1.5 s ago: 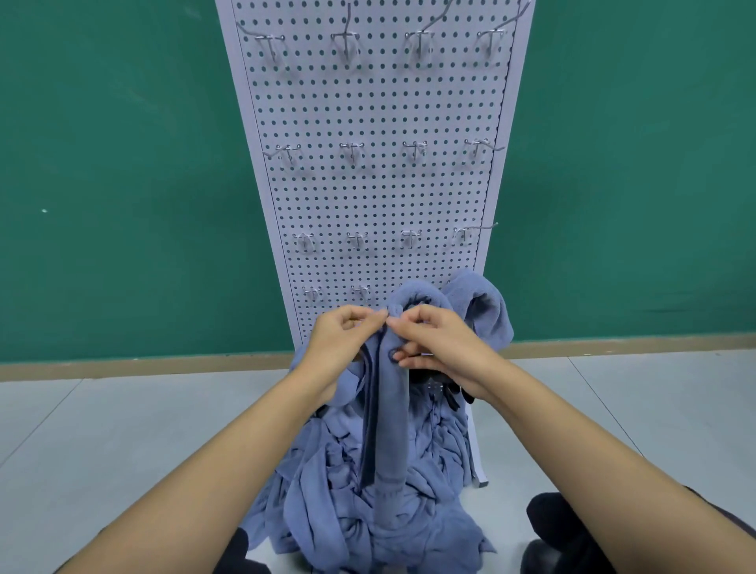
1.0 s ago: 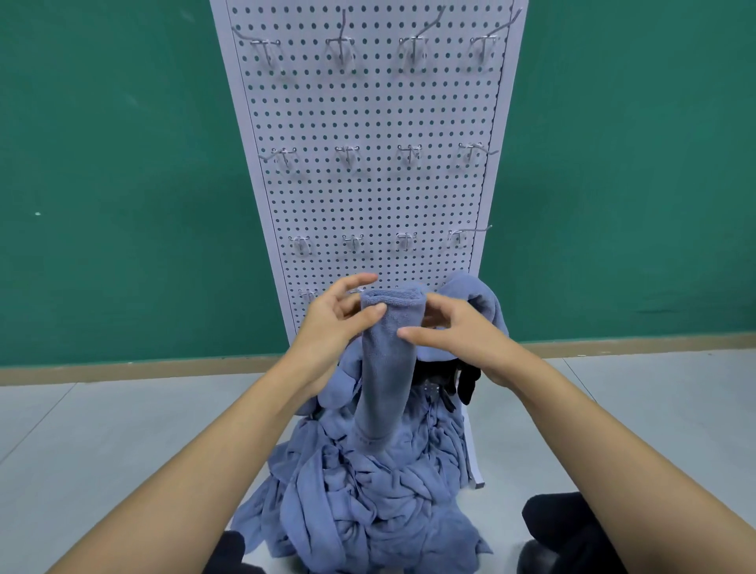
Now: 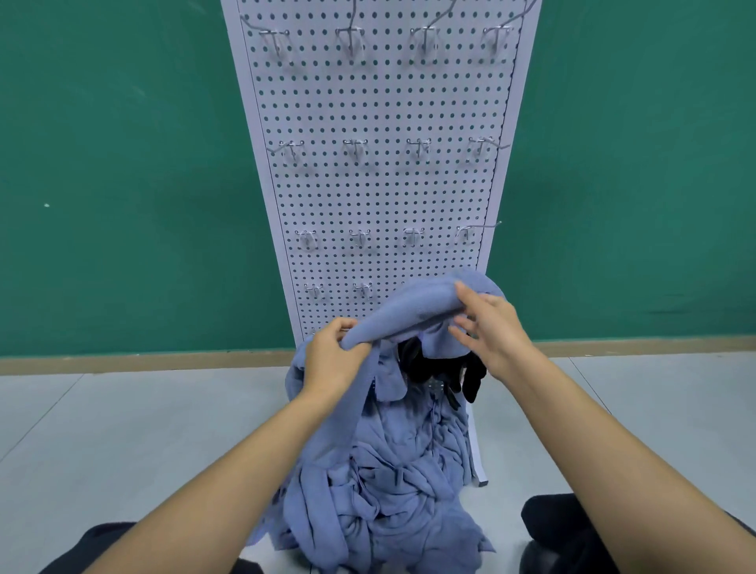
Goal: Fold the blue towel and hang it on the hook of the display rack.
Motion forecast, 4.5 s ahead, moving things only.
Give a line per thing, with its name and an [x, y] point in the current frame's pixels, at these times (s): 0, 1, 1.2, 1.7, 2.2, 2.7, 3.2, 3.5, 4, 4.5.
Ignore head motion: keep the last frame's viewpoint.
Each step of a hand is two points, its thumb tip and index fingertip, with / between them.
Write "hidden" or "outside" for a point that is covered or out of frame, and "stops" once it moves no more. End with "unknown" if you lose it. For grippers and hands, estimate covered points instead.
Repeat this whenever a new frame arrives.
blue towel: [378, 331] [381, 352] [372, 303] [362, 268] [364, 294] [364, 316] stops
blue towel: hidden hidden hidden hidden hidden hidden [334, 501] [334, 501] [330, 491] [347, 425]
left hand: [364, 339]/[364, 329] [369, 388]/[343, 369] [353, 320]/[340, 320] [340, 285]/[345, 283] [355, 311]/[353, 298] [349, 385]/[332, 365] [308, 503]/[306, 501] [319, 464]/[314, 465] [313, 445]/[313, 448] [341, 353]/[355, 354]
right hand: [453, 285]/[460, 297] [398, 363]/[419, 348] [399, 312]/[408, 309] [388, 284]/[387, 285] [382, 323]/[383, 316] [399, 396]/[415, 369] [369, 489]/[375, 472] [341, 464]/[345, 451] [339, 450]/[334, 449] [363, 386]/[382, 389]

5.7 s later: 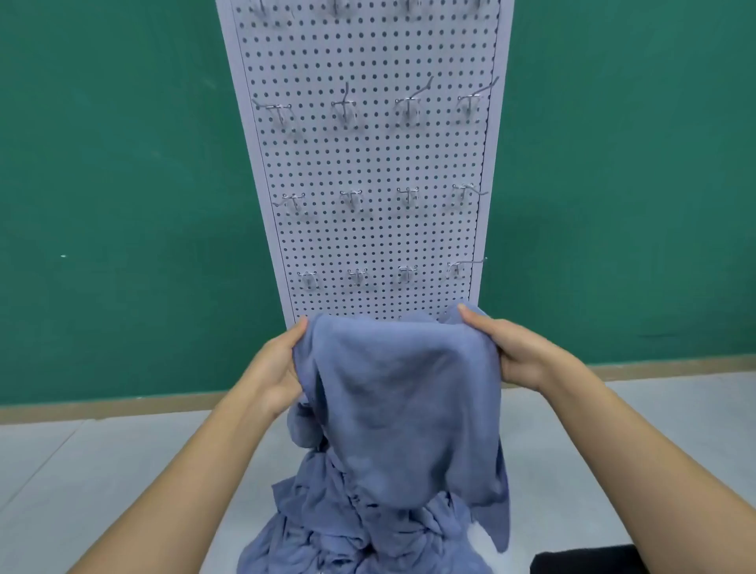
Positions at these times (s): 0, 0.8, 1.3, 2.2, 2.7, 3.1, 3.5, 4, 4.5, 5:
blue towel: [404, 408] [394, 412] [389, 407] [391, 424] [385, 394] [380, 416] [381, 409] [375, 417] [389, 427] [383, 437]
left hand: [313, 318]/[332, 322] [306, 326]/[312, 329] [288, 342]/[293, 341] [288, 380]/[305, 368] [268, 333]/[276, 334] [310, 332]/[309, 337] [365, 327]/[368, 328] [361, 336]/[375, 337] [343, 348]/[348, 349] [367, 352]/[361, 361]
right hand: [454, 310]/[444, 329] [486, 311]/[479, 319] [481, 330]/[481, 332] [480, 376]/[467, 366] [486, 317]/[480, 322] [442, 322]/[447, 327] [381, 331]/[381, 332] [391, 357]/[388, 307] [394, 349]/[395, 350] [397, 361]/[411, 360]

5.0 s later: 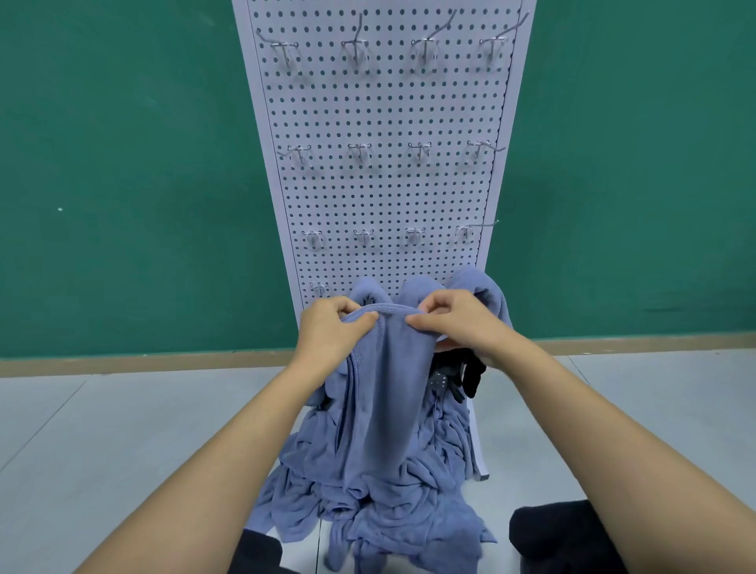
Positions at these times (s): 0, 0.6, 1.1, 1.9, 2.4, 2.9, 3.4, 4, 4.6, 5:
blue towel: [387, 393] [390, 356] [406, 389] [394, 320] [359, 362] [329, 371] [308, 267] [319, 289] [312, 309] [312, 309]
left hand: [374, 310]/[368, 319] [378, 314]/[387, 291] [361, 307]/[359, 284] [389, 334]/[382, 324] [355, 369]/[337, 372] [306, 402]/[291, 387] [276, 273]/[279, 272] [300, 299]/[302, 289] [311, 370]/[297, 351] [377, 469]/[370, 460]
right hand: [404, 319]/[419, 319] [405, 311]/[399, 303] [406, 318]/[404, 307] [429, 270]/[437, 269] [357, 384]/[361, 337] [351, 367]/[354, 364] [339, 269]/[343, 274] [331, 299]/[327, 293] [363, 376]/[370, 350] [439, 463]/[442, 449]

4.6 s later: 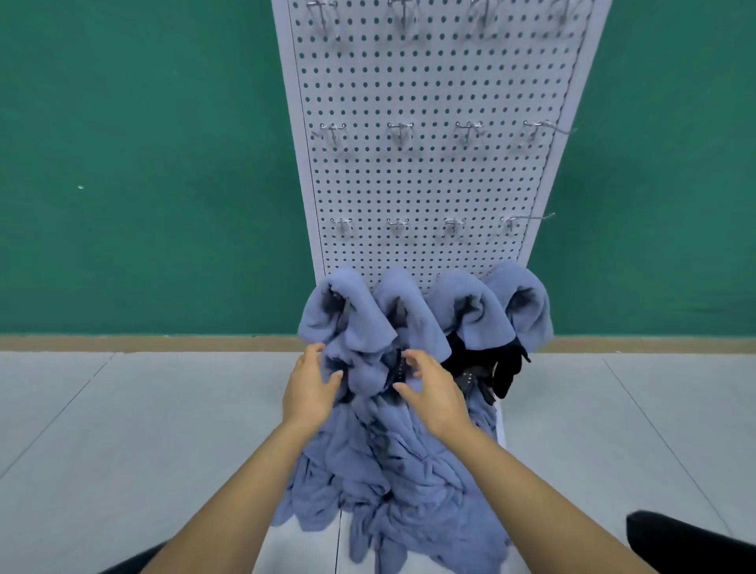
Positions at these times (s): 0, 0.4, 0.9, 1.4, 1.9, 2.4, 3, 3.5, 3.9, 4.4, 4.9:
blue towel: hidden [421, 462] [421, 462] [418, 454] [446, 382] [430, 362] [417, 368] [438, 366] [425, 367] [450, 380] [440, 383]
left hand: [339, 370]/[324, 349] [405, 475]/[397, 464] [395, 449]/[397, 433] [416, 432]/[412, 436] [456, 330]/[430, 343] [427, 300]/[440, 309] [371, 243]/[410, 263] [382, 279]/[395, 287] [365, 275]/[377, 277] [360, 287]/[360, 291] [338, 286]/[336, 283]
right hand: [396, 381]/[403, 352] [472, 473]/[474, 457] [440, 464]/[438, 451] [423, 445]/[425, 446] [469, 294]/[475, 298] [468, 236]/[465, 231] [423, 325]/[416, 326] [509, 273]/[481, 282] [513, 281]/[503, 289] [564, 272]/[545, 271] [556, 282]/[565, 286]

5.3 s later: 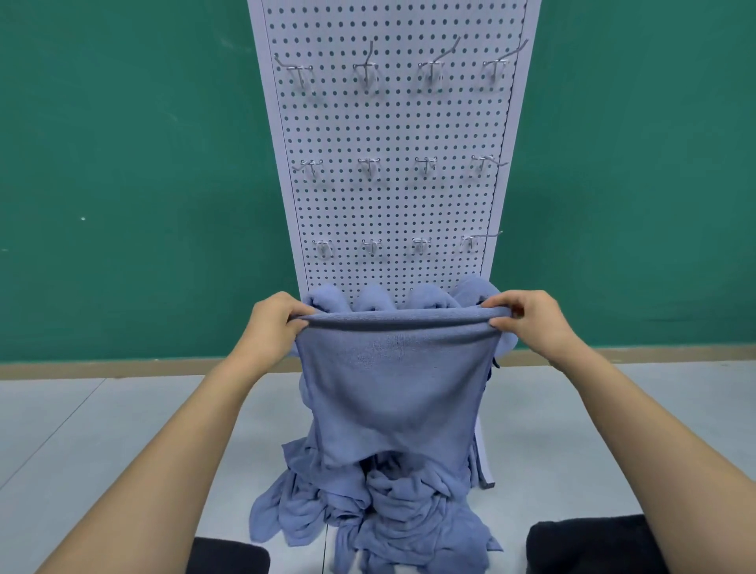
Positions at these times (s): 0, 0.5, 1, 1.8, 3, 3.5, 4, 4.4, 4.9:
blue towel: [399, 385] [386, 358] [393, 384] [385, 380] [396, 394] [396, 364] [435, 318] [431, 223] [396, 296]
left hand: [299, 321]/[319, 320] [280, 288]/[289, 299] [380, 299]/[386, 303] [362, 289]/[376, 287] [393, 301]/[385, 316] [385, 298]/[392, 282] [425, 301]/[403, 277] [435, 241]/[423, 225] [383, 282]/[385, 289]
right hand: [495, 324]/[485, 309] [490, 280]/[485, 290] [394, 301]/[395, 303] [399, 337]/[413, 333] [398, 304]/[409, 316] [400, 323]/[395, 292] [425, 247]/[437, 243] [450, 146]/[462, 137] [468, 269]/[487, 257]

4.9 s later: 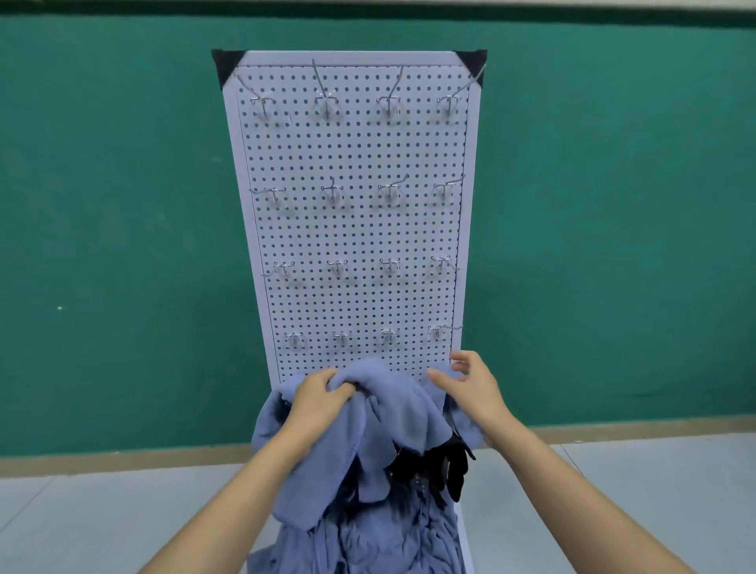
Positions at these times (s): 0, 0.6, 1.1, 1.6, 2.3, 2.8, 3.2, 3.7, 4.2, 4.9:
blue towel: [360, 396] [438, 377] [467, 360] [456, 314] [447, 352] stops
blue towel: hidden hidden hidden hidden hidden outside outside outside [396, 546] [345, 540]
left hand: [346, 385]/[349, 391] [430, 368]/[439, 365] [462, 372]/[445, 356] [431, 314]/[433, 308] [430, 382]/[416, 354] [332, 561]/[331, 559] outside [350, 560]/[332, 571] [378, 475]/[376, 431] [397, 480]/[385, 483]
right hand: [428, 370]/[448, 355] [462, 383]/[447, 342] [484, 363]/[499, 366] [474, 317]/[473, 309] [463, 383]/[467, 358] [399, 550]/[402, 526] outside [403, 538]/[416, 547] [390, 456]/[381, 450] [396, 411]/[382, 409]

